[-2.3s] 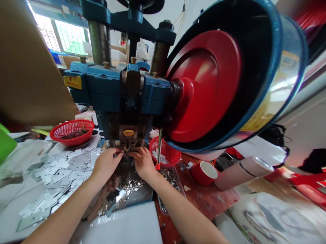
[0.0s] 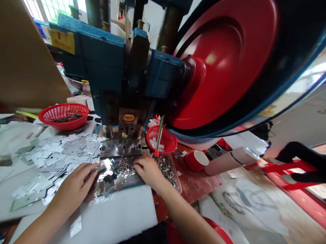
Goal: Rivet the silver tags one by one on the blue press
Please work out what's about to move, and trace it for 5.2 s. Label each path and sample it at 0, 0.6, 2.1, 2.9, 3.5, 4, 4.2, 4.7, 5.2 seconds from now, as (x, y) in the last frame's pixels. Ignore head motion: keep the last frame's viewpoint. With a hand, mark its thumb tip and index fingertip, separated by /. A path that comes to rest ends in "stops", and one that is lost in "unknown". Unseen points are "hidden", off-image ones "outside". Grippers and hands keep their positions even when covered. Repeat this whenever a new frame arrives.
silver metal tag: (99, 167) (97, 168) (125, 141) (124, 142) (124, 142) (122, 142) (120, 142) (122, 142) (124, 141)
left hand: (97, 172)/(101, 164) (95, 171)/(98, 164) (121, 139)/(123, 138) (109, 153)/(110, 153) (115, 166)/(117, 161) (114, 166)/(113, 166) (109, 161)/(115, 157) (114, 144)/(115, 142) (120, 137)/(120, 138)
right hand: (137, 163)/(134, 164) (128, 168)/(129, 170) (130, 139)/(131, 137) (139, 154)/(136, 152) (139, 153)/(137, 154) (130, 139)/(129, 140) (125, 140)/(124, 141) (128, 139)/(125, 141) (132, 143)/(125, 141)

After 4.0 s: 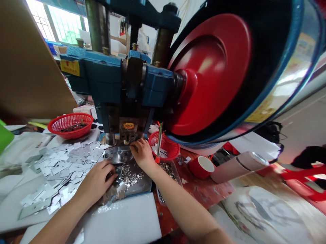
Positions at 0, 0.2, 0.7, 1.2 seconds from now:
left hand: (116, 173)/(115, 174) (111, 169)/(117, 164) (116, 151)/(116, 150) (122, 145)/(122, 145)

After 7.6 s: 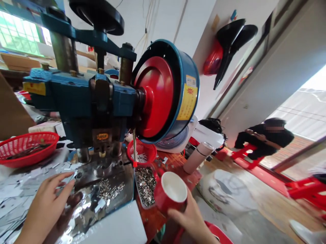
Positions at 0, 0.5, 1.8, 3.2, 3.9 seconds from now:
red mug with white inside: (171, 193) (180, 173) (177, 171) stops
left hand: (73, 180)/(73, 173) (72, 181)/(75, 176) (85, 186)/(90, 181) (76, 183)/(83, 179) (80, 188)/(86, 184)
right hand: (168, 208)/(174, 179) (174, 174)/(183, 168) (112, 181)/(109, 181) (107, 162)/(103, 164) (104, 186)/(100, 187)

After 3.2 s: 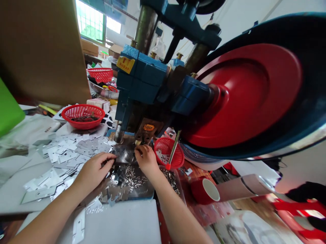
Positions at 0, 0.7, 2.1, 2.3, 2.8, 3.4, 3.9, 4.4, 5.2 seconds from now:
silver metal tag: hidden (120, 165) (128, 168) (134, 151) (133, 146) (134, 149) (134, 149) (131, 149) (131, 149)
left hand: (112, 159)/(116, 158) (115, 166)/(119, 164) (125, 167)/(130, 164) (133, 150)/(133, 149) (133, 145)/(135, 143) (113, 166)/(115, 167) (119, 176)/(120, 174) (119, 176)/(121, 174) (125, 146)/(125, 145)
right hand: (138, 151)/(134, 151) (132, 172)/(129, 172) (133, 169)/(132, 165) (138, 152)/(136, 151) (138, 147)/(136, 144) (146, 164)/(143, 165) (144, 153)/(141, 154) (134, 152)/(133, 148) (132, 154)/(132, 151)

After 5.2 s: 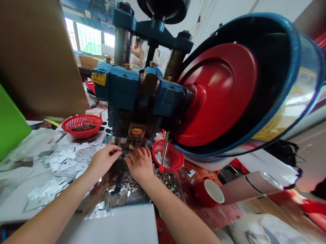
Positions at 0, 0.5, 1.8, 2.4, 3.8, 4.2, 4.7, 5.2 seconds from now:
silver metal tag: (126, 155) (130, 152) (154, 172) (154, 147) hidden hidden hidden hidden
silver metal tag: hidden hidden hidden hidden (103, 180) (119, 164) (130, 160) (131, 151)
left hand: (119, 152)/(120, 151) (127, 150)/(127, 150) (91, 164)/(93, 160) (92, 199)/(92, 187) (102, 181)/(99, 185) (117, 172)/(120, 170) (127, 161)/(129, 159) (127, 151)/(130, 148)
right hand: (126, 159)/(127, 156) (138, 157)/(131, 152) (166, 164)/(156, 158) (155, 154)/(155, 153) (132, 154)/(129, 153) (125, 166)/(122, 159) (135, 159)/(132, 157) (134, 152)/(132, 148)

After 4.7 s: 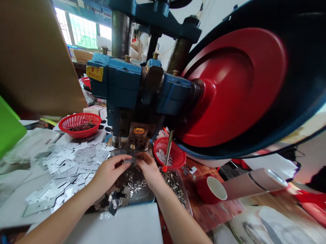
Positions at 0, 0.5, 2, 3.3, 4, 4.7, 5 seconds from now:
silver metal tag: (131, 160) (132, 150) (131, 153) (128, 154) (133, 152) (135, 153) (154, 165)
left hand: (129, 161)/(130, 159) (128, 150)/(131, 147) (113, 188)/(114, 185) (115, 160)/(116, 156) (130, 149)/(131, 150) (127, 148)/(128, 145) (106, 153)/(111, 146)
right hand: (137, 159)/(134, 156) (136, 151)/(133, 147) (144, 166)/(142, 168) (130, 157)/(129, 154) (141, 155)/(133, 152) (146, 154)/(140, 151) (170, 167)/(158, 162)

